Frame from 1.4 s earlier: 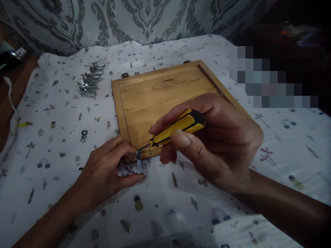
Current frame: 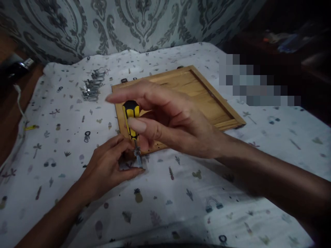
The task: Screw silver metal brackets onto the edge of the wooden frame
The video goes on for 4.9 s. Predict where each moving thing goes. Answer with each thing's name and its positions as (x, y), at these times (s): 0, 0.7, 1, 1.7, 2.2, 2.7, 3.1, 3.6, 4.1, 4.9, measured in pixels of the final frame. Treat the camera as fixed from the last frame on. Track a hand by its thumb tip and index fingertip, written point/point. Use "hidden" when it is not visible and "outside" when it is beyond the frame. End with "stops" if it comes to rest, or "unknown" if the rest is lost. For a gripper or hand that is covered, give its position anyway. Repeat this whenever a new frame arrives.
yellow and black screwdriver: (133, 123) (150, 121) (148, 124) (146, 126) (140, 121) (140, 127) (127, 132) (123, 135) (148, 127) (145, 153)
left hand: (140, 164)/(135, 154) (139, 163)/(131, 156) (139, 164)/(133, 156) (141, 166)/(134, 153) (141, 166)/(138, 148) (141, 167)/(138, 149) (142, 167)/(135, 152) (141, 166)/(133, 158) stops
right hand: (127, 129)/(113, 115) (134, 124)/(140, 113) (138, 128)/(137, 117) (136, 133)/(136, 119) (137, 129)/(136, 113) (133, 137)/(131, 125) (136, 140)/(117, 119) (132, 142)/(119, 106) (143, 132)/(143, 119) (131, 133)/(147, 139)

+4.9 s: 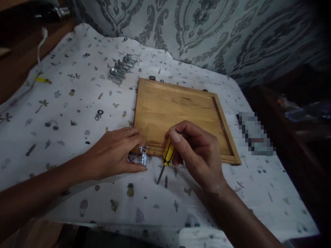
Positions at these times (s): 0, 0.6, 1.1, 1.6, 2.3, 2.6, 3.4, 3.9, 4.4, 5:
yellow and black screwdriver: (168, 156) (191, 145) (187, 144) (190, 146) (183, 145) (186, 146) (170, 172) (166, 174) (166, 173) (165, 171)
right hand: (166, 133)/(170, 143) (231, 141)/(212, 133) (206, 144)/(206, 132) (205, 148)/(196, 137) (199, 150)/(188, 127) (196, 150)/(202, 139) (154, 140)/(162, 154) (150, 142)/(162, 157) (152, 141)/(162, 155) (152, 139)/(158, 154)

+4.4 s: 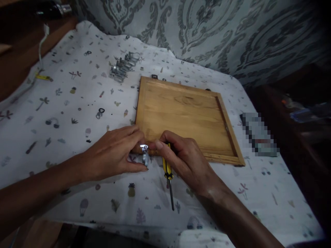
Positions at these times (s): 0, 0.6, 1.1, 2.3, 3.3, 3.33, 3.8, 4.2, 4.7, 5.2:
yellow and black screwdriver: (169, 173) (167, 171) (173, 167) (199, 144) (181, 137) (181, 137) (173, 129) (205, 130) (189, 135) (184, 144)
right hand: (154, 141)/(164, 155) (155, 139)/(161, 153) (170, 131)/(168, 148) (206, 138)/(193, 131) (176, 139)/(189, 127) (174, 139)/(190, 129) (174, 126)/(173, 113) (205, 117)/(200, 119) (187, 131)/(187, 117) (175, 150)/(181, 126)

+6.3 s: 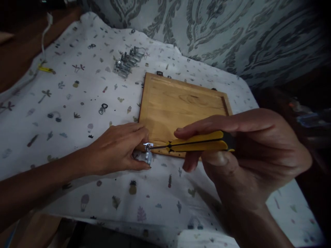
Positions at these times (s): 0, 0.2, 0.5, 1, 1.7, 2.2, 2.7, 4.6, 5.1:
yellow and black screwdriver: (192, 144) (190, 140) (212, 138) (188, 143) (191, 179) (191, 179) (191, 179) hidden (215, 146)
right hand: (189, 149)/(201, 126) (192, 148)/(204, 117) (237, 131)/(229, 116) (206, 128)/(209, 121) unknown

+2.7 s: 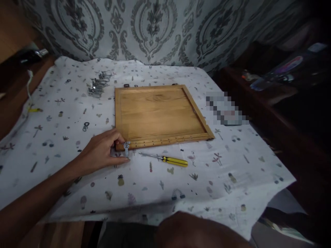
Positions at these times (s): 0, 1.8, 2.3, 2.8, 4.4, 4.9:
yellow and black screwdriver: (167, 160) hidden (151, 128) (140, 129) (138, 120) (135, 124)

